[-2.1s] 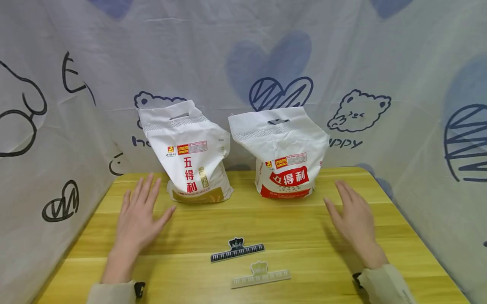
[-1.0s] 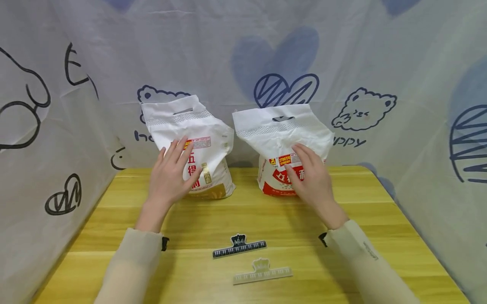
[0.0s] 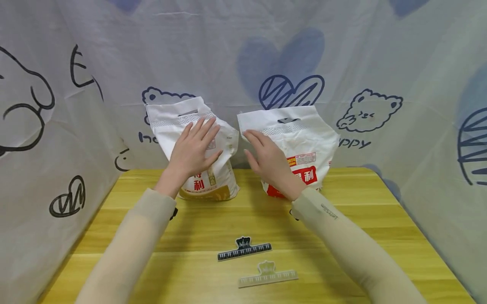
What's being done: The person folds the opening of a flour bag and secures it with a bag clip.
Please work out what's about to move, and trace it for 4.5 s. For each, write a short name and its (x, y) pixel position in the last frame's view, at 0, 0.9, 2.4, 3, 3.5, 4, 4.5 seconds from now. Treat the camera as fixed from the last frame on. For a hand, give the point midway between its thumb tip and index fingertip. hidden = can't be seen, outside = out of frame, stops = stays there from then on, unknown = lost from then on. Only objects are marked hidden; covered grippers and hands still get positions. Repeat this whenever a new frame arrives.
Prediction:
left hand: (219, 140) (221, 125) (198, 125) (191, 136) (189, 137) stops
right hand: (244, 142) (229, 132) (226, 144) (225, 152) (221, 152) (226, 150) (225, 148)

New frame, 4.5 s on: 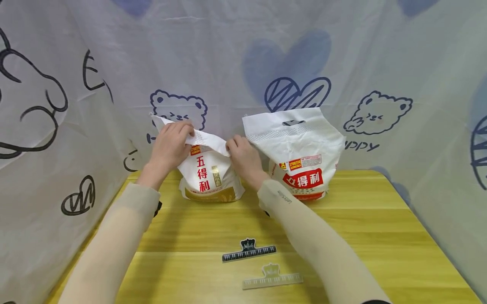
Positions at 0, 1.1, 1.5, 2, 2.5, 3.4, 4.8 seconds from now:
left hand: (191, 140) (193, 129) (192, 130) (192, 131) (192, 132) stops
right hand: (230, 149) (226, 144) (227, 146) (227, 147) (230, 152) (240, 199) (245, 237)

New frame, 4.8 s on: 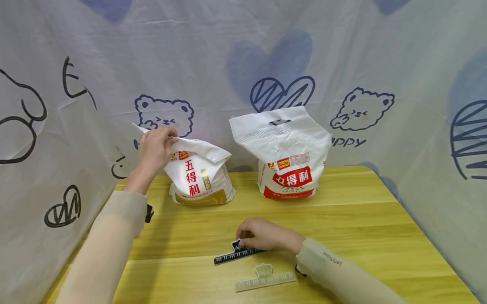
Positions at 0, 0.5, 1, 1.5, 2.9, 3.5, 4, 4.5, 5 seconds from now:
black piano-key bag clip: (240, 253) (240, 251) (240, 248) (239, 234) (239, 189) (234, 170) (225, 157) (213, 149) (205, 143)
right hand: (237, 239) (236, 239) (236, 236) (238, 225) (244, 183) (240, 164) (231, 152) (220, 143) (213, 137)

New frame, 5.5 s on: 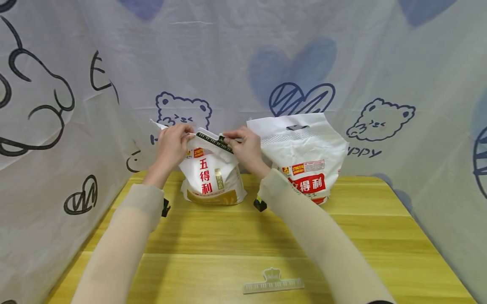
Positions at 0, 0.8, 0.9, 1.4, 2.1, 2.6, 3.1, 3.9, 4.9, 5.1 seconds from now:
left hand: (194, 135) (194, 133) (195, 133) (198, 130) (212, 129) (237, 128) (268, 126) (297, 120) (305, 125) (304, 126)
right hand: (224, 138) (221, 141) (220, 141) (227, 141) (252, 143) (281, 143) (314, 143) (343, 140) (338, 147) (338, 149)

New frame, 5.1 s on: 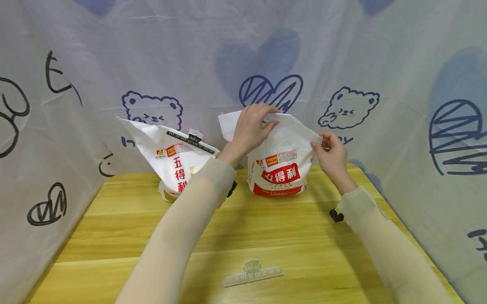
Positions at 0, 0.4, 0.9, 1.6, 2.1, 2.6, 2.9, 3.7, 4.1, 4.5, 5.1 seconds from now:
left hand: (275, 119) (271, 126) (275, 130) (274, 126) (273, 129) (271, 131) (271, 132) (270, 134) stops
right hand: (310, 140) (309, 145) (310, 145) (306, 144) (305, 146) (304, 146) (304, 145) (293, 159) (279, 180) (269, 203) (253, 236)

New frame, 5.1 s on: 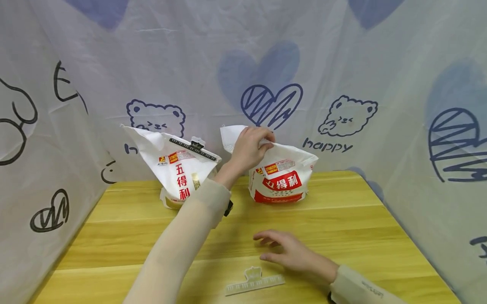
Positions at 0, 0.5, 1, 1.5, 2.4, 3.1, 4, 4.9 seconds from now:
white piano-key bag clip: (254, 283) (254, 283) (253, 283) (255, 284) (259, 279) (264, 260) (277, 230) (295, 205)
right hand: (254, 242) (246, 261) (244, 271) (244, 273) (249, 262) (259, 247) (277, 222) (298, 200)

